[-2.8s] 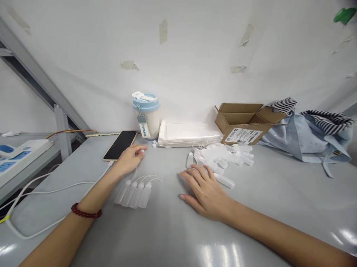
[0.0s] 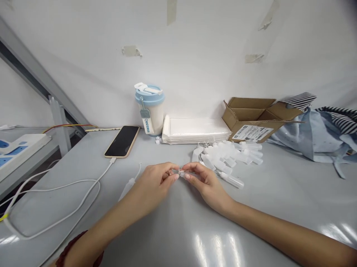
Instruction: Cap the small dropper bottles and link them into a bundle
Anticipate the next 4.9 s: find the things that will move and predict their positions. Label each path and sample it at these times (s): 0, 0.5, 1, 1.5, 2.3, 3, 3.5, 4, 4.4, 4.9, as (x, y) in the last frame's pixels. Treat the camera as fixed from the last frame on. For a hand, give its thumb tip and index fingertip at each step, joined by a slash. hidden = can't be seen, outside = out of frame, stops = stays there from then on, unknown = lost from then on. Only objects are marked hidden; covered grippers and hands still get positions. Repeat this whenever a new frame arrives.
translucent dropper bottle: (182, 174) (186, 173) (187, 174) (185, 173) (187, 175) (189, 179) (187, 175) (187, 176) (188, 176) (188, 183)
small white bottle cap: (176, 173) hidden hidden hidden (179, 177) (181, 184) (176, 178) (177, 178) (176, 175) (179, 180)
left hand: (178, 174)/(182, 174) (181, 181)/(184, 183) (183, 179)/(182, 179) (183, 181)/(184, 182) (183, 180)/(183, 181) (182, 180)/(182, 176) (181, 180)/(181, 181) (182, 179)/(181, 176) (180, 174)/(179, 172) (182, 177)/(182, 183)
right hand: (185, 174)/(182, 171) (187, 171)/(185, 169) (187, 170)/(185, 169) (187, 171)/(179, 168) (186, 174)/(178, 170) (186, 174)/(180, 172) (185, 175)/(181, 173) (185, 179)/(185, 177) (185, 177)/(184, 176) (184, 182)/(184, 176)

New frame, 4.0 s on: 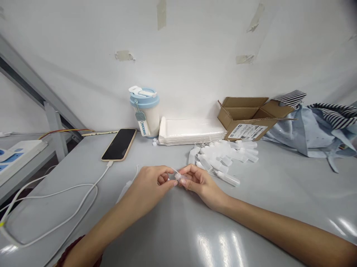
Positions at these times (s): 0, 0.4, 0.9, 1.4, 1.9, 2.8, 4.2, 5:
translucent dropper bottle: (180, 177) (181, 176) (181, 183) (185, 184) (184, 183) (184, 182) (180, 174) (180, 173)
left hand: (178, 180)/(178, 176) (176, 175)/(175, 173) (178, 177)/(178, 183) (179, 180)/(181, 182) (179, 180)/(179, 187) (180, 180)/(181, 184) (175, 174)/(174, 182) (176, 172)/(170, 189)
right hand: (180, 180)/(181, 177) (181, 177)/(180, 177) (179, 182)/(180, 176) (182, 175)/(181, 172) (181, 177)/(181, 169) (182, 175)/(182, 167) (184, 168)/(189, 180) (185, 167)/(182, 173)

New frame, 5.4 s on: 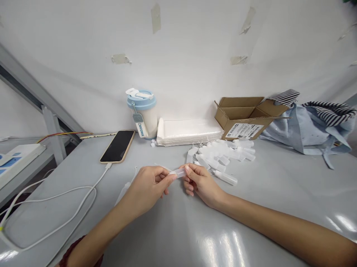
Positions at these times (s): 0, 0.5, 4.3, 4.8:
translucent dropper bottle: (178, 173) (172, 164) (177, 156) (177, 156)
small white bottle cap: (172, 174) (164, 165) (184, 159) (184, 159)
left hand: (178, 174)/(174, 186) (168, 162)/(159, 177) (148, 166)/(155, 166) (156, 143)/(154, 141)
right hand: (183, 166)/(183, 174) (178, 173)/(176, 179) (189, 160)/(180, 170) (188, 160)/(181, 175)

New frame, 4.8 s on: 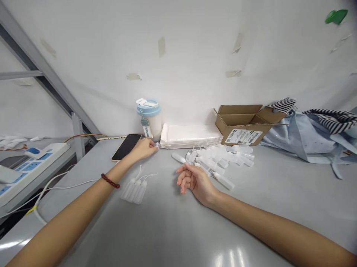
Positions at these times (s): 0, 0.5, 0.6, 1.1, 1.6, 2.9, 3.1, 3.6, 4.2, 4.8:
translucent dropper bottle: (141, 192) (141, 192) (141, 192) (139, 188) (158, 191) (172, 187) (172, 187) (175, 187) stops
small white bottle cap: (157, 145) (155, 161) (149, 167) (143, 178) (158, 183) (166, 185) (167, 186) (169, 186) (172, 186) (172, 185)
left hand: (159, 145)/(157, 143) (155, 159)/(151, 163) (151, 164)/(147, 169) (144, 178)/(141, 183) (158, 180)/(156, 187) (168, 180)/(165, 191) (169, 182)/(165, 194) (171, 186)/(172, 190) (172, 187)/(176, 189) (170, 184)/(177, 187)
right hand: (185, 160)/(178, 173) (174, 173)/(174, 181) (170, 181)/(171, 186) (167, 190)/(167, 190) (167, 190)/(168, 182) (170, 195)/(172, 190) (170, 194)/(173, 189) (168, 193)/(172, 184) (167, 194)/(175, 181) (166, 195)/(173, 179)

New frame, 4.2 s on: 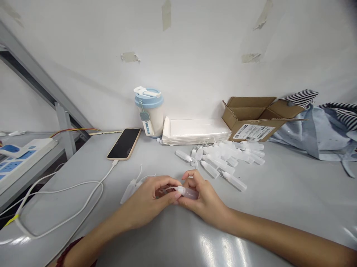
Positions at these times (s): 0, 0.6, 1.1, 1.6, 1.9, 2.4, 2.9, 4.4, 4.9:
translucent dropper bottle: (189, 193) (188, 191) (187, 191) (180, 182) (185, 180) (181, 182) (183, 183) (190, 174) (189, 166)
translucent dropper bottle: (137, 188) (137, 188) (137, 188) (137, 188) (137, 188) (137, 188) (137, 188) (137, 198) (161, 186)
small white bottle cap: (181, 191) (180, 189) (177, 188) (173, 181) (175, 180) (175, 183) (177, 186) hidden hidden
left hand: (181, 191)/(184, 194) (178, 188)/(185, 191) (177, 180)/(171, 196) (175, 181)/(174, 185) (176, 179)/(173, 193) (175, 184)/(170, 196) (181, 189)/(174, 197) (141, 187)/(127, 201) (167, 185)/(157, 193)
right hand: (175, 199)/(182, 183) (174, 201)/(180, 181) (173, 201)/(180, 182) (183, 177)/(185, 185) (184, 180)/(183, 179) (184, 176)/(188, 188) (187, 169)/(188, 184) (193, 183)/(185, 177) (183, 195)/(178, 194)

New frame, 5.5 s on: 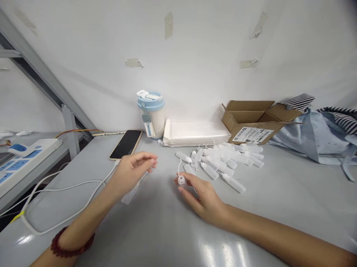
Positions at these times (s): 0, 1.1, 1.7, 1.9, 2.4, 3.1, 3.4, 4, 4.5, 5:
small white bottle cap: (160, 142) (162, 158) (174, 170) (179, 174) (179, 176) (178, 179) (178, 178) (179, 179) (178, 176) (177, 179)
left hand: (156, 159)/(158, 160) (163, 159)/(161, 161) (174, 168)/(174, 172) (177, 173)/(178, 176) (178, 179)/(182, 177) (180, 178)/(180, 186) (181, 182)/(183, 178) (179, 176)/(172, 192) (177, 174)/(172, 192) (176, 181)/(178, 189)
right hand: (183, 190)/(176, 177) (182, 186)/(174, 174) (186, 182)/(175, 175) (186, 184)/(177, 172) (187, 181)/(184, 171) (186, 183)/(183, 173) (186, 183)/(183, 176) (187, 182)/(179, 181) (189, 180)/(181, 174) (186, 181)/(180, 185)

